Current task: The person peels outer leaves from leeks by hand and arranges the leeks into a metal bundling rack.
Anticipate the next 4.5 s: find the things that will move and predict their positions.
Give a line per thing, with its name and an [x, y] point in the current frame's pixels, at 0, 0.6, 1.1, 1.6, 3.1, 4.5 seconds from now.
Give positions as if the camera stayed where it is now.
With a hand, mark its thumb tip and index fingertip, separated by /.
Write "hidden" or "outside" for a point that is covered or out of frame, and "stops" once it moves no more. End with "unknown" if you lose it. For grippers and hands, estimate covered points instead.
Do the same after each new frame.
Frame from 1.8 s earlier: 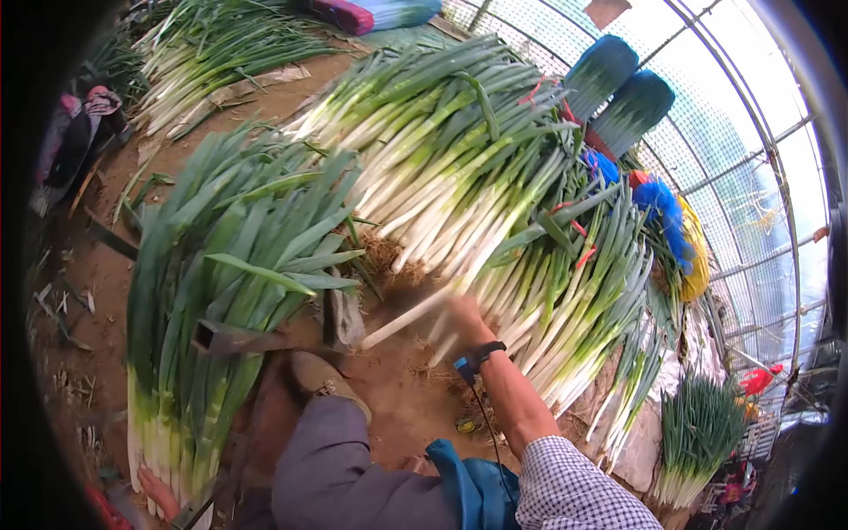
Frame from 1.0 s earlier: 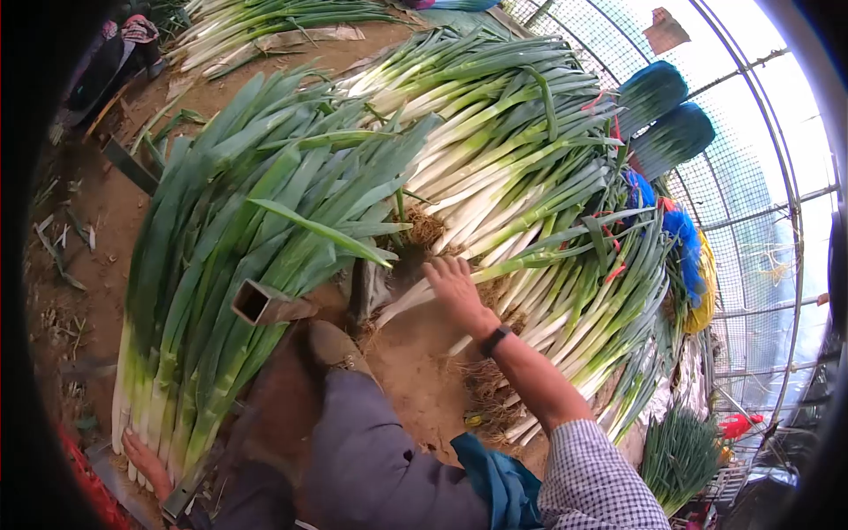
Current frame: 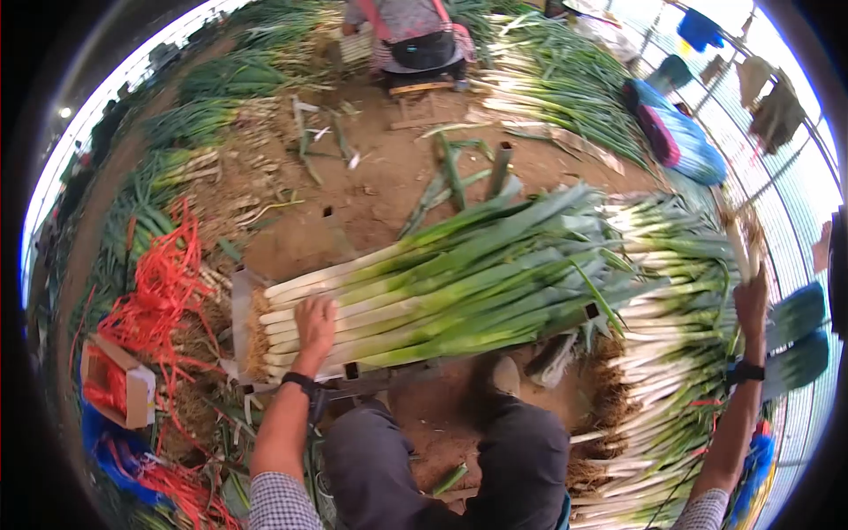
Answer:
long leek with white stalk and green leaves: [745, 245] [408, 274] [414, 291] [416, 282] [458, 282] [407, 389]
left hand: [334, 305]/[328, 301] [338, 315]/[334, 309] [331, 310]/[329, 304] [335, 317]/[329, 309] [333, 304]/[318, 283] [299, 455]/[286, 437]
right hand: [744, 286]/[759, 260] [378, 281]/[373, 272] [414, 302]/[413, 289] [422, 288]/[416, 278] [444, 307]/[441, 298] [454, 356]/[432, 341]

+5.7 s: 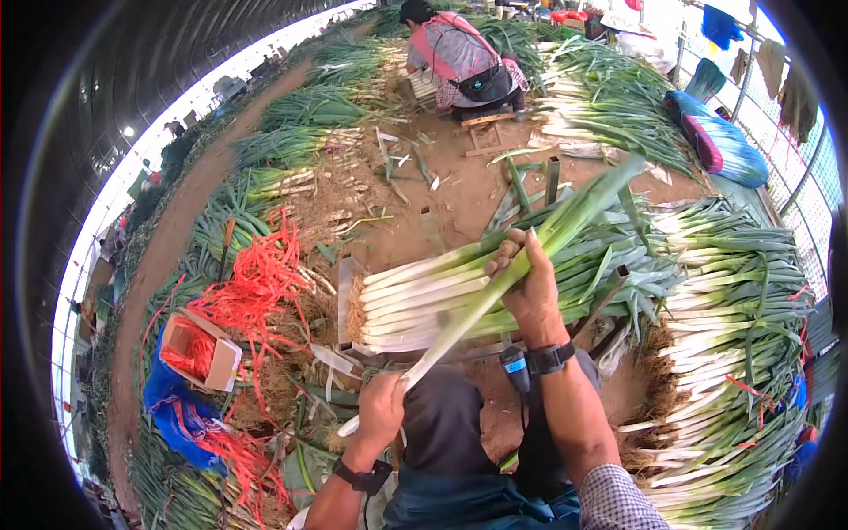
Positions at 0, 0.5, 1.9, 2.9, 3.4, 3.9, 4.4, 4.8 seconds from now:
long leek with white stalk and green leaves: [501, 282] [466, 322] [478, 311] [449, 265] [431, 285] [435, 303] [435, 311] [429, 299]
left hand: [406, 381]/[403, 374] [322, 394]/[338, 397] [339, 419]/[337, 416] [396, 395]/[403, 391] [409, 337]/[420, 342] [412, 357]/[404, 352] [306, 394]/[312, 400] [403, 374]/[395, 359]
right hand: [532, 231]/[515, 233] [527, 230]/[516, 240] [527, 227]/[526, 232] [462, 257]/[446, 256] [434, 295]/[424, 277] [432, 291]/[425, 295] [460, 260]/[445, 273] [443, 274]/[426, 277]

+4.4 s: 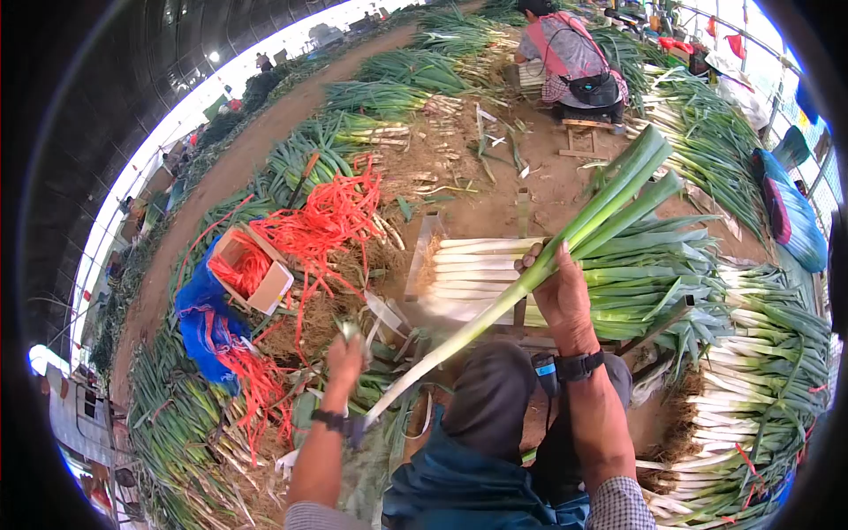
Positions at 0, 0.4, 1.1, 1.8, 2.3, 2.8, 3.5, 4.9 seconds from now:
long leek with white stalk and green leaves: [527, 282] [526, 269] [544, 268] [519, 283] [509, 291] [488, 302] [486, 303] [514, 291]
left hand: [358, 334]/[362, 342] [475, 336]/[470, 320] [500, 315]/[496, 296] [461, 310]/[463, 310] [345, 351]/[340, 348] [438, 368]/[435, 363] [446, 365]/[444, 354] [451, 375]/[443, 372]
right hand: [564, 241]/[547, 248] [550, 248]/[530, 247] [530, 255]/[527, 264] [526, 255]/[511, 255] [542, 247]/[528, 241] [508, 259]/[490, 255] [493, 269]/[476, 264] [526, 245]/[518, 248]

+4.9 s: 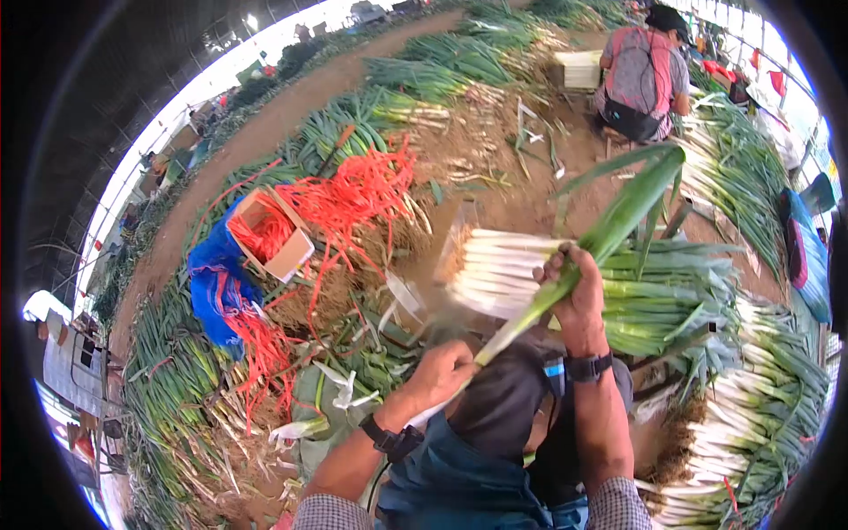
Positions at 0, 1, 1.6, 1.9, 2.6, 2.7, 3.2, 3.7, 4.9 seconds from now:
long leek with white stalk and green leaves: [554, 291] [535, 290] [538, 290] [531, 298] [536, 294] [536, 295] [548, 280] [541, 287] [613, 269]
left hand: [476, 370]/[468, 366] [460, 367]/[461, 362] [459, 369]/[450, 364] [399, 345]/[387, 318] [441, 360]/[445, 352] [442, 353]/[444, 345] [451, 360]/[451, 347] [432, 363]/[439, 352] [523, 246]/[515, 241]
right hand: [573, 247]/[564, 249] [562, 249]/[559, 247] [558, 253]/[564, 253] [562, 256]/[570, 256] [557, 260]/[562, 261] [556, 262]/[559, 265] [566, 253]/[559, 251] [566, 270]/[558, 247] [660, 248]/[661, 225]

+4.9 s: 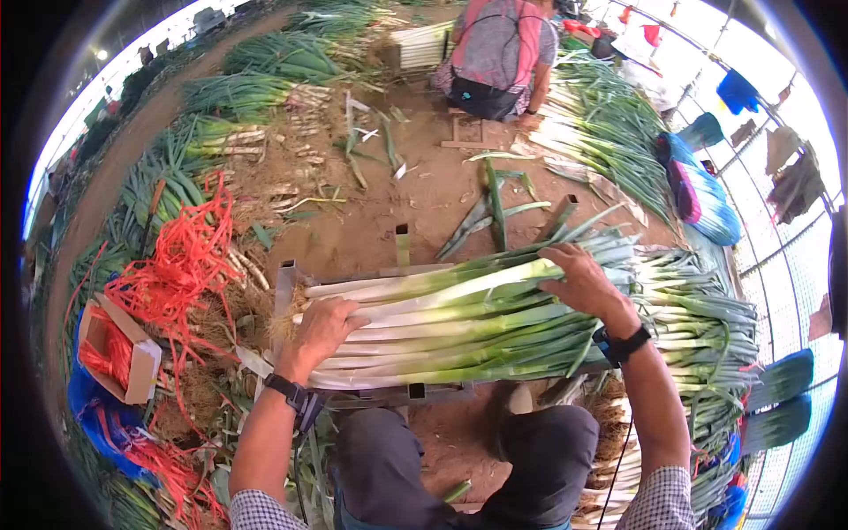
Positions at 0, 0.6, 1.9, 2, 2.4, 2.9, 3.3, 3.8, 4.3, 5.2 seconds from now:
long leek with white stalk and green leaves: [484, 284] [466, 291] [469, 306] [469, 304] [460, 308] [459, 313] [473, 299] stops
leek with pale green top: hidden hidden hidden hidden hidden hidden hidden [672, 459] [646, 509] [661, 463]
left hand: [364, 321]/[353, 312] [381, 309]/[373, 300] [366, 306]/[364, 301] [364, 307]/[364, 301] [366, 307]/[364, 297] [371, 306]/[369, 293] [369, 306]/[365, 295] [357, 296]/[349, 288] [351, 288]/[342, 280] [329, 302]/[323, 293]
right hand: [546, 285]/[545, 252] [516, 278]/[513, 266] [495, 294]/[495, 287] [494, 290]/[495, 284] [473, 284]/[477, 276] [473, 297]/[477, 289] [509, 296]/[509, 287] [615, 464]/[610, 463] [587, 521]/[579, 523] [626, 483]/[625, 477]

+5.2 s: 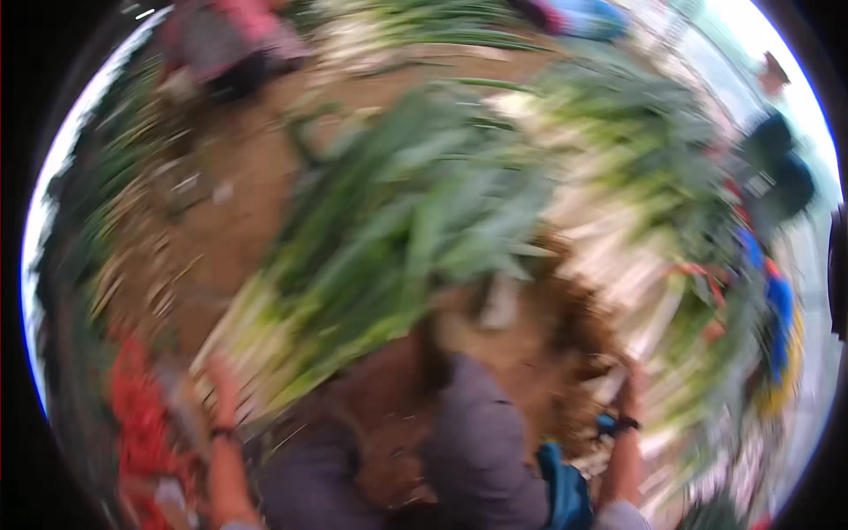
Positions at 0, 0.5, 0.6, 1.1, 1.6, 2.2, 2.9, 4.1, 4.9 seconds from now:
leek with pale green top: [662, 318] [686, 277] [681, 282] [676, 301] [772, 358] [679, 298] [670, 289] [223, 327] [257, 329]
left hand: [210, 367]/[205, 361] [220, 352]/[215, 343] [220, 352]/[215, 344] [228, 348]/[222, 341] [221, 342]/[214, 336] [212, 345]/[206, 339] [218, 352]/[214, 342] [210, 347]/[219, 352] [220, 343]/[221, 347]
right hand: [627, 365]/[624, 355] [670, 333]/[668, 333] [652, 345]/[652, 342] [640, 372]/[636, 368] [726, 445]/[735, 423] [641, 340]/[642, 345] [621, 336]/[625, 322] [219, 363]/[206, 352] [278, 348]/[257, 321]

